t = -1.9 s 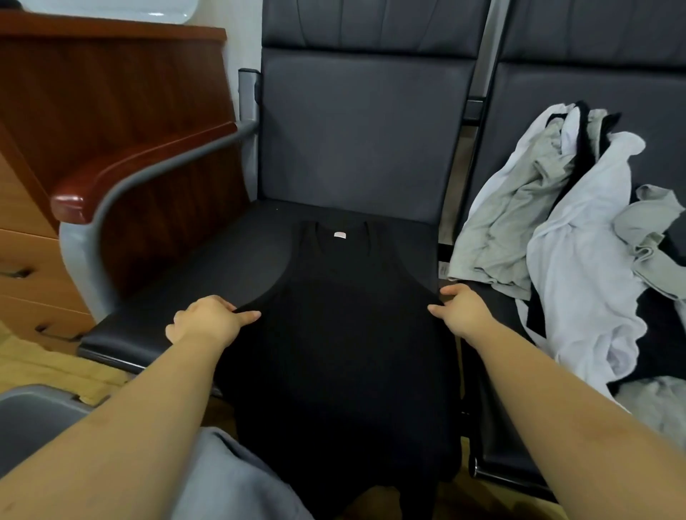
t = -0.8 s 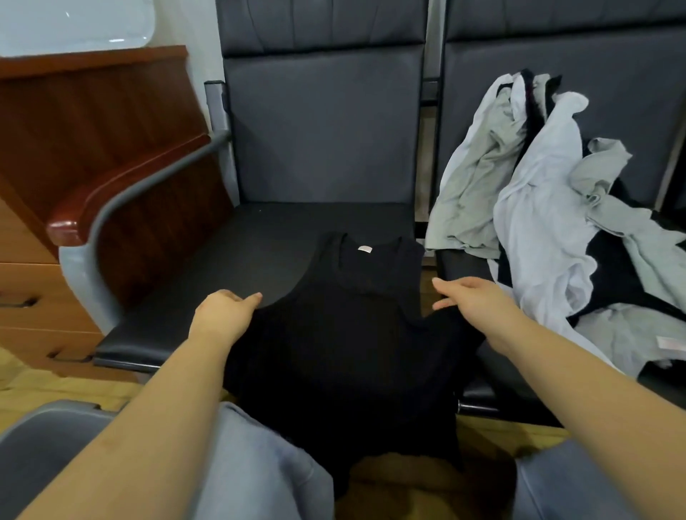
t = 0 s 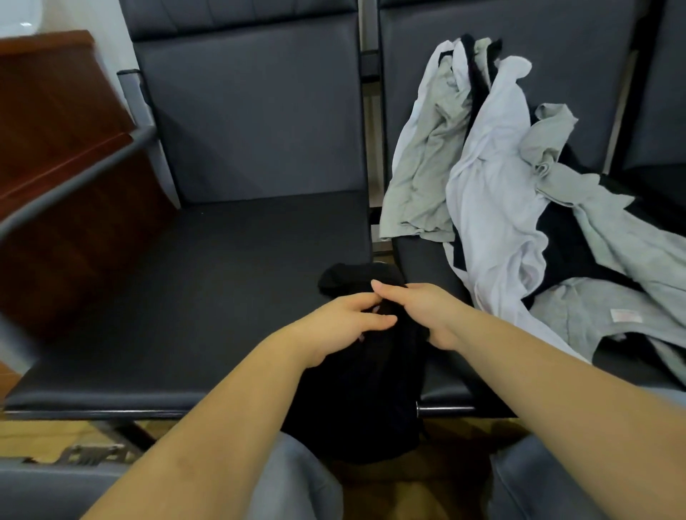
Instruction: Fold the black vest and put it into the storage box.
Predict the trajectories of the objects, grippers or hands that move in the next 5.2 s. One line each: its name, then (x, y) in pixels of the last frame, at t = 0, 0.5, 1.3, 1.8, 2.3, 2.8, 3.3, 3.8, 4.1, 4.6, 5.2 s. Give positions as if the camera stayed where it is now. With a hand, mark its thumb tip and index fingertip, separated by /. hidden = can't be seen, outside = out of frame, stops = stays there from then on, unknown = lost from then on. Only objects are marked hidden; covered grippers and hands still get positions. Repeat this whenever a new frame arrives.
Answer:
black vest: (359, 375) (347, 384) (307, 404) (302, 419) (261, 383) (184, 407) (92, 323) (167, 316) (205, 300) (210, 259) (211, 288)
left hand: (394, 319)/(400, 298) (317, 325)/(298, 347) (228, 298)/(232, 307) (209, 295)/(218, 299) outside outside unknown
right hand: (366, 286)/(371, 303) (408, 242)/(410, 264) (370, 382)/(339, 335) (418, 387)/(428, 371) (449, 181)/(464, 200) (381, 101)/(375, 73) outside outside (374, 79)/(379, 60) (333, 108)/(333, 91) (378, 201)/(374, 190)

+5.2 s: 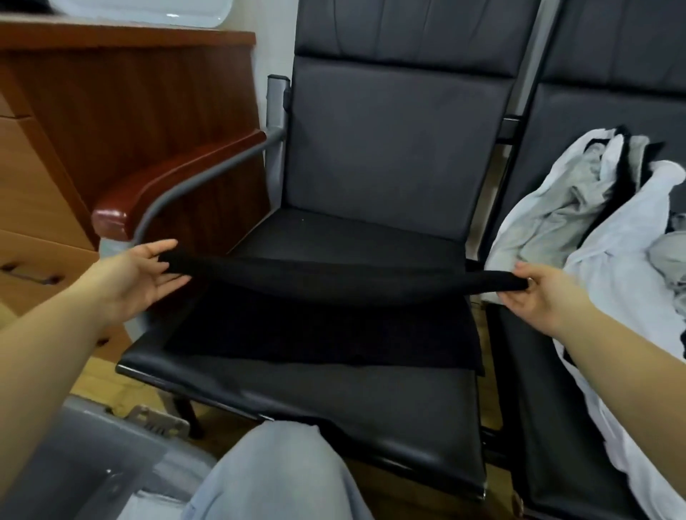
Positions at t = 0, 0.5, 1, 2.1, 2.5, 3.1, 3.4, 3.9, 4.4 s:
black vest: (332, 311) (324, 315) (336, 312) (333, 339) (345, 333) (413, 336) (411, 346) (395, 337) (393, 346)
left hand: (163, 273)/(178, 244) (173, 327)/(172, 334) (193, 329)/(179, 344) (171, 294)/(168, 302) (292, 234)/(290, 238) (419, 257)/(414, 262) (425, 286)/(416, 288) (369, 307)/(359, 287) (345, 323)/(324, 335)
right hand: (512, 273)/(513, 263) (475, 348)/(471, 345) (275, 340)/(276, 328) (170, 346)/(183, 344) (326, 292)/(333, 302) (479, 312)/(483, 316) (475, 332)/(479, 329) (431, 314)/(446, 294) (428, 326)/(444, 322)

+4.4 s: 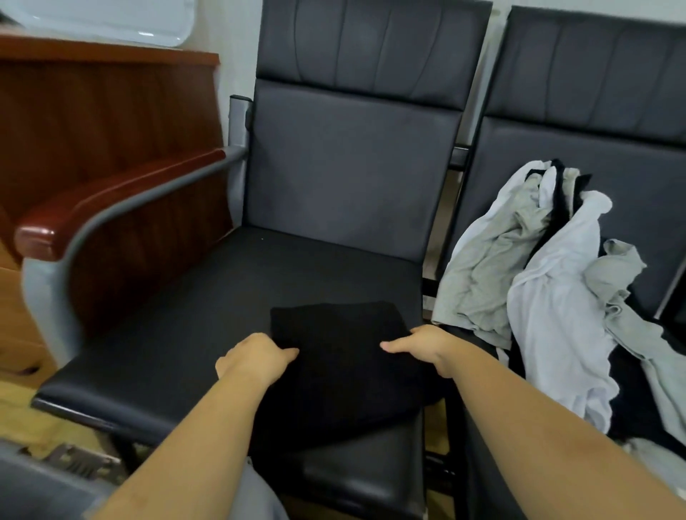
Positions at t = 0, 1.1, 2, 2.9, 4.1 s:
black vest: (343, 370) (382, 430) (220, 387) outside outside
left hand: (294, 347)/(272, 360) (316, 409)/(307, 359) (166, 385)/(160, 316) outside outside
right hand: (377, 349)/(396, 344) (448, 407)/(430, 366) (321, 318)/(302, 273) outside outside

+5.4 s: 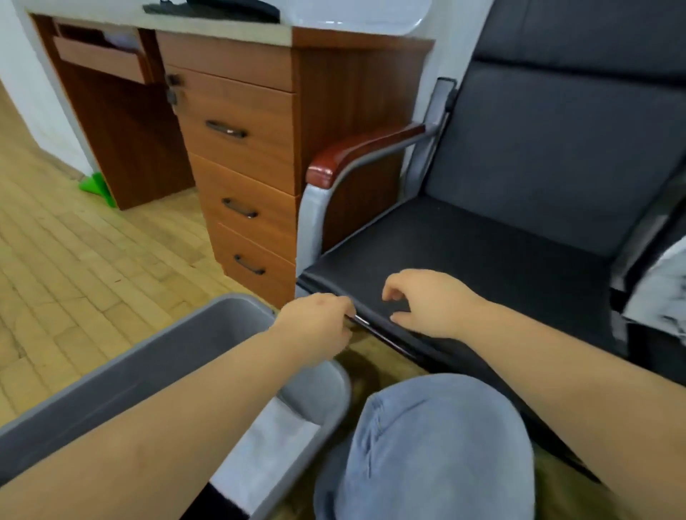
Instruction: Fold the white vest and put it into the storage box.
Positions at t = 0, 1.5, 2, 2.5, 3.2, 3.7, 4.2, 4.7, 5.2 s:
left hand: (350, 320)/(354, 304) outside outside outside outside outside outside outside outside
right hand: (389, 314)/(381, 295) outside outside outside outside outside outside outside outside

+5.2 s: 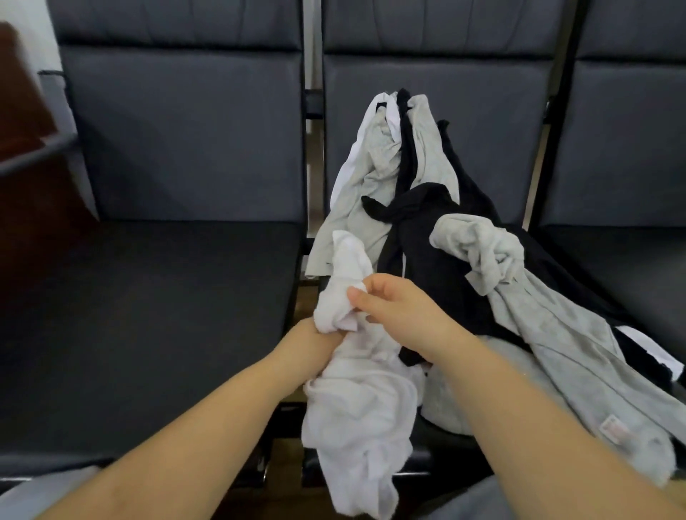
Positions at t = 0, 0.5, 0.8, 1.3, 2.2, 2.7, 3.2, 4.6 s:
white vest: (359, 375) (320, 371) (243, 426) (206, 435) (221, 424) (232, 422) (177, 415) (173, 390)
left hand: (350, 329)/(353, 333) (208, 274)/(237, 290) (222, 286)/(227, 278) (219, 351)/(253, 332) (113, 304)/(142, 324) (258, 342)/(266, 321) (139, 285)/(130, 281) (146, 364)/(173, 368)
right hand: (343, 291)/(351, 309) (321, 345)/(345, 331) (247, 429)/(240, 426) (201, 405)/(228, 326) (265, 377)/(277, 344) (238, 279)/(257, 266) (111, 495)/(138, 436) (217, 405)/(215, 410)

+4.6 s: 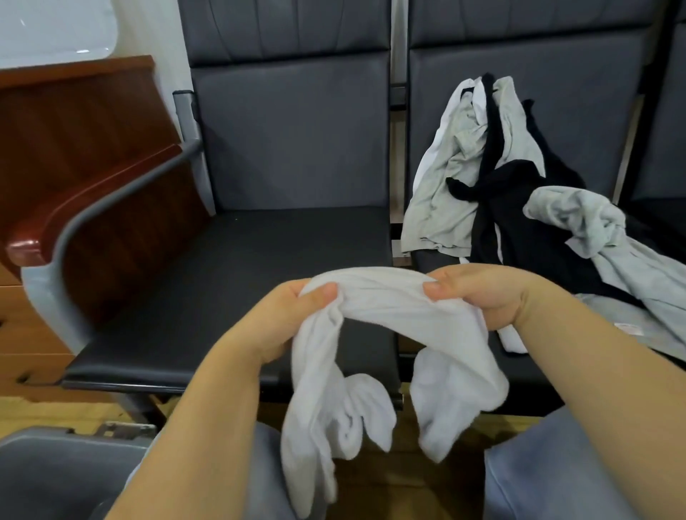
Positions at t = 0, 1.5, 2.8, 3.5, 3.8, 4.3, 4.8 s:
white vest: (370, 306) (358, 379) (358, 372) (385, 399) (362, 370) (407, 390) (372, 381)
left hand: (341, 291)/(352, 298) (333, 259)/(336, 285) (270, 256)/(262, 280) (376, 284)/(375, 332) (341, 275)/(334, 305) (386, 299)/(397, 303) (335, 282)/(355, 292)
right hand: (434, 298)/(403, 320) (369, 322)/(371, 326) (419, 323)/(393, 322) (388, 332)/(370, 333) (434, 293)/(404, 290) (382, 306)/(368, 281) (389, 336)/(389, 326)

